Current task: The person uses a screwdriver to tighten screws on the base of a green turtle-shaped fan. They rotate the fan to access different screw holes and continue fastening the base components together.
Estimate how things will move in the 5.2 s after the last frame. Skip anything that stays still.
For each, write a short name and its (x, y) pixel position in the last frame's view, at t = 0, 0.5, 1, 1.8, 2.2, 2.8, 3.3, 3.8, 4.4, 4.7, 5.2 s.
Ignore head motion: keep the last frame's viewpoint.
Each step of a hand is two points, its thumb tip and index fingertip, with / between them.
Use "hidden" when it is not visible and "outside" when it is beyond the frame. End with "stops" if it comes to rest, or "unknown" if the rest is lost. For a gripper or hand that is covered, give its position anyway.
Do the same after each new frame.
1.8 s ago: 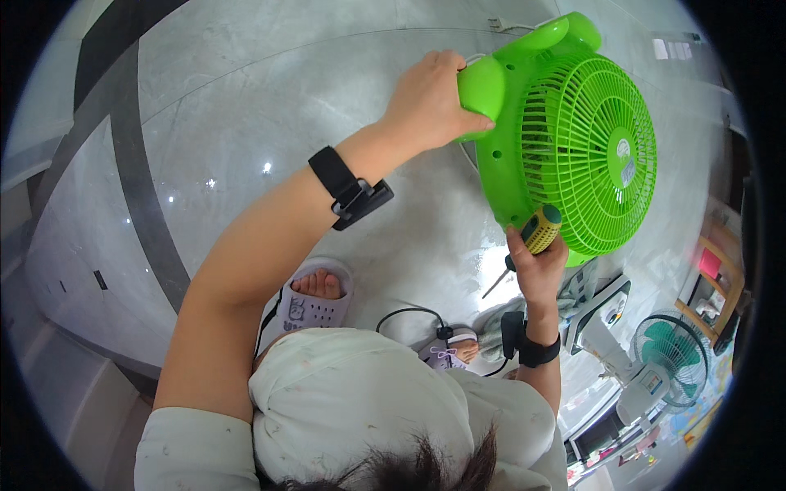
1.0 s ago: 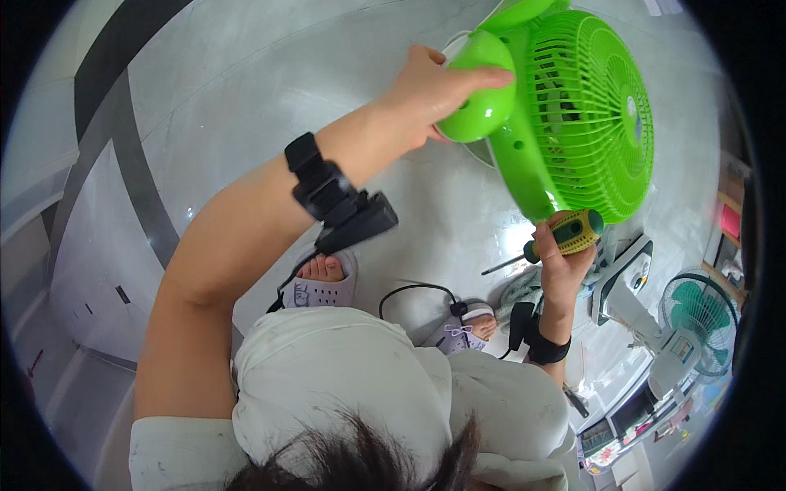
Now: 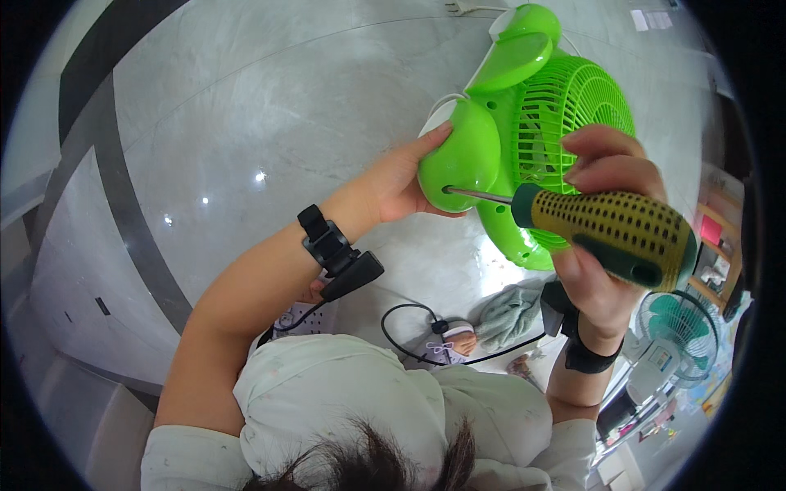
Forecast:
green plastic fan: (540, 135) (544, 145) (546, 154) (545, 167) (542, 167) (605, 191) (537, 164) (522, 167) (587, 154) (584, 166) (588, 179)
yellow and green screwdriver: (583, 221) (586, 261) (597, 317) (561, 315) (560, 299) (451, 276) (463, 199) outside outside outside outside
left hand: (443, 119)/(470, 141) (464, 133)/(483, 142) (487, 149)/(487, 152) (455, 146)/(482, 152) (447, 144)/(477, 150) (481, 313)/(506, 154) (430, 225)/(465, 164) outside outside outside outside
right hand: (554, 238)/(588, 173) (599, 313)/(604, 275) (593, 343)/(597, 299) (574, 360)/(586, 327) (570, 338)/(600, 300) (423, 285)/(458, 219) (632, 183)/(644, 178) (609, 232)/(638, 224) (518, 166)/(548, 94) (515, 162)/(542, 92) (509, 156)/(541, 90)

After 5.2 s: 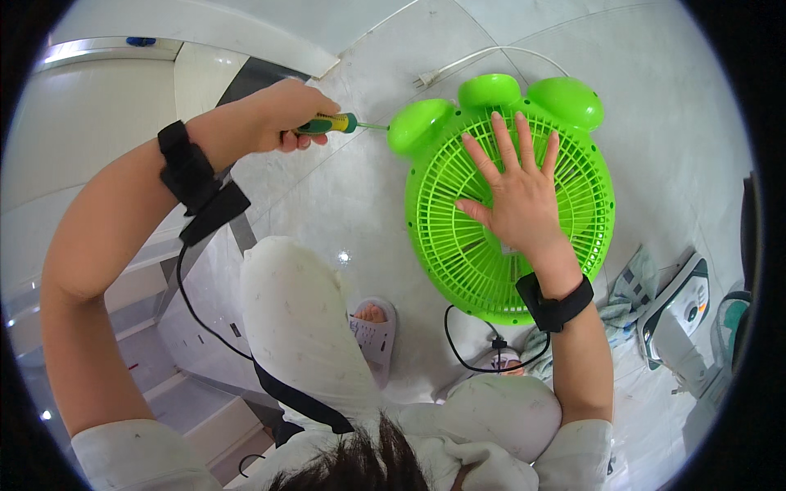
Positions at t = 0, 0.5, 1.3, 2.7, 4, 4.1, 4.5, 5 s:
green plastic fan: (507, 203) (508, 206) hidden (472, 205) (483, 213) stops
yellow and green screwdriver: (329, 123) (338, 122) (320, 109) (326, 114) (343, 102) (356, 100) (342, 111) (352, 101)
left hand: (344, 113)/(332, 106) (308, 131)/(325, 124) (320, 115)/(323, 75) (332, 108)/(324, 79) (341, 89)/(326, 57) (338, 86)/(324, 57) (347, 106)/(339, 76) (343, 82)/(323, 60)

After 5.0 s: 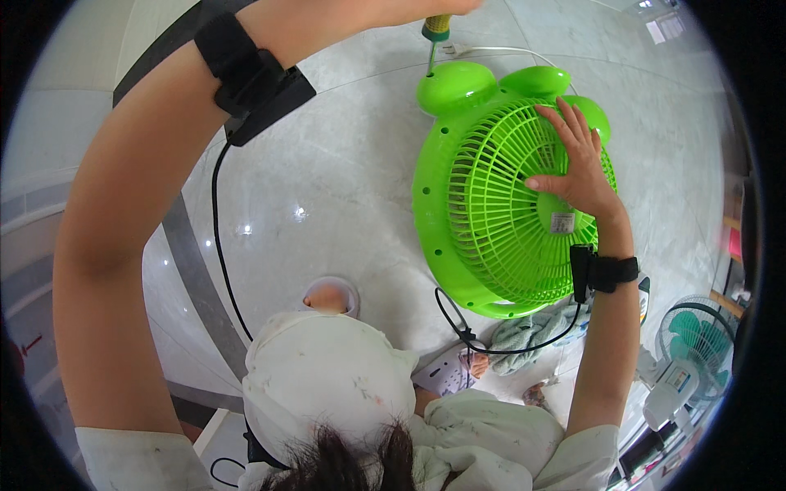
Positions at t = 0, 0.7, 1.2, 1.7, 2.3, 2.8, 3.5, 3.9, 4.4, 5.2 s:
yellow and green screwdriver: (437, 22) (430, 23) (332, 47) (382, 64) (380, 164) (398, 176) (387, 178) (392, 190) (407, 197) (391, 180)
left hand: outside outside (326, 0)/outside (395, 62)/(375, 43) (352, 181)/(349, 151) (391, 219)/(395, 182) (335, 223)/(370, 181) (356, 235)/(384, 223) (375, 227)/(397, 200) (342, 225)/(365, 206)
right hand: (524, 186)/(539, 105) (521, 185)/(538, 108) (524, 185)/(544, 108) (519, 200)/(537, 115) (506, 237)/(514, 150) (509, 236)/(515, 149) (511, 234)/(508, 149) (513, 231)/(508, 146) (514, 228)/(507, 146) (502, 219)/(504, 143)

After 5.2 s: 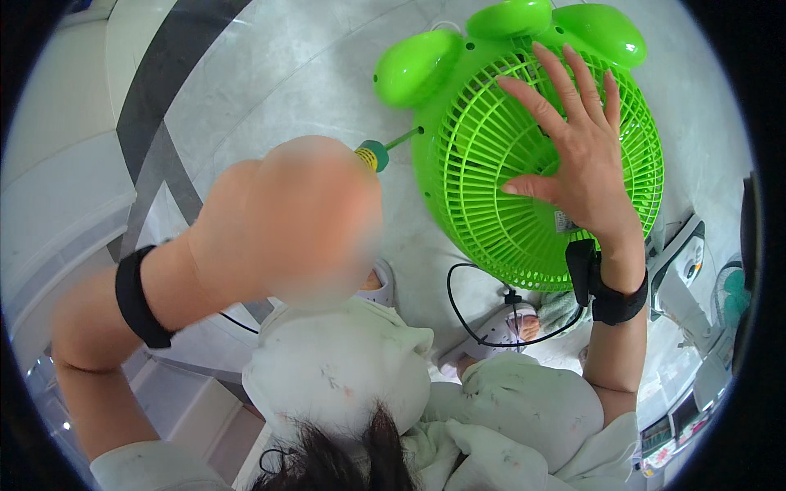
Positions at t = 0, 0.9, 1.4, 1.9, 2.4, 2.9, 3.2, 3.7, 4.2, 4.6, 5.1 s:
yellow and green screwdriver: (366, 158) (354, 164) (370, 154) (351, 167) (349, 155) (358, 148) (373, 153) (350, 154) (360, 152) (345, 150) (346, 138)
left hand: (321, 222)/(339, 197) (314, 197)/(347, 159) (316, 198)/(347, 141) (320, 216)/(360, 169) (319, 201)/(347, 140) (345, 198)/(382, 147) (338, 218)/(360, 171) (322, 185)/(364, 129) (318, 216)/(341, 155) (320, 175)/(341, 85) (357, 220)/(409, 157)
right hand: (527, 170)/(505, 79) (509, 179)/(507, 72) (507, 175)/(509, 67) unknown

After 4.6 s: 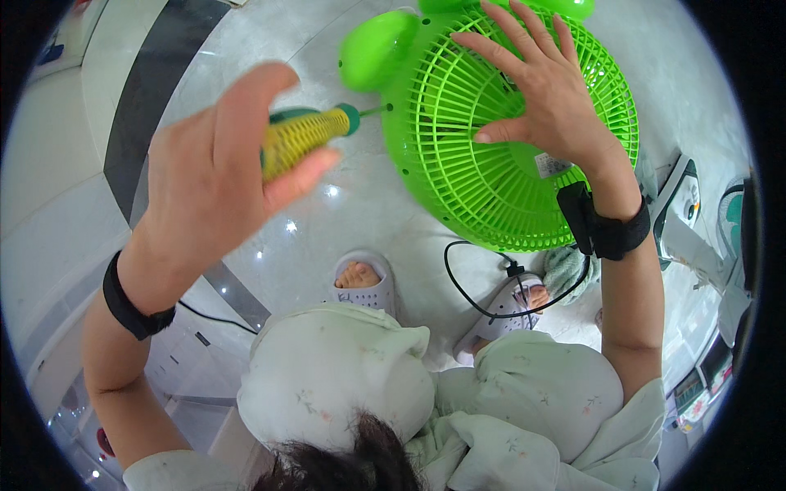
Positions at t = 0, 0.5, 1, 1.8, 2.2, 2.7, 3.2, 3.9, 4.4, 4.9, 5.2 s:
green plastic fan: (508, 117) (507, 115) (499, 111) (495, 117) (487, 123) (486, 125) (485, 125) (485, 125) (484, 123) (490, 105) (489, 106)
yellow and green screwdriver: (309, 130) (313, 118) (317, 107) hidden hidden hidden hidden hidden (298, 114) (229, 60) (265, 47)
left hand: (292, 162)/(294, 68) (332, 195)/(363, 115) (308, 165)/(320, 127) (337, 169)/(348, 118) (333, 146)/(329, 95) (306, 160)/(303, 104) (333, 144)/(351, 64) (333, 160)/(349, 95) (281, 113)/(253, 83) (201, 69)/(211, 79) (254, 49)/(255, 62)
right hand: (477, 134)/(457, 35) (480, 131)/(457, 34) (494, 129)/(462, 38) stops

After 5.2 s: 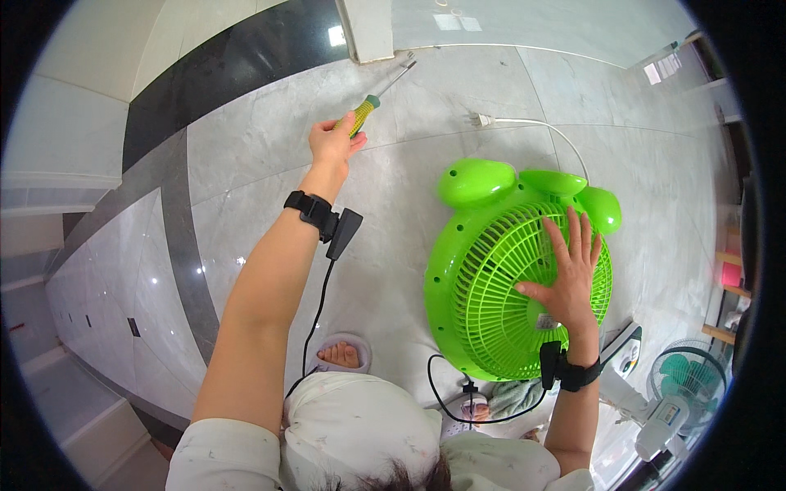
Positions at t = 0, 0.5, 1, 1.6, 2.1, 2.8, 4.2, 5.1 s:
yellow and green screwdriver: (360, 115) (341, 184) (322, 205) (327, 191) (331, 180) (366, 280) (407, 265) (393, 258)
small metal screw: (411, 64) (399, 121) hidden hidden hidden hidden hidden hidden
left hand: (351, 112)/(341, 122) (345, 189)/(333, 172) (403, 143)/(400, 140) (402, 95)/(386, 76) (336, 196)/(324, 171) (349, 299)/(360, 279) (386, 293)/(418, 285) (406, 277)/(390, 267)

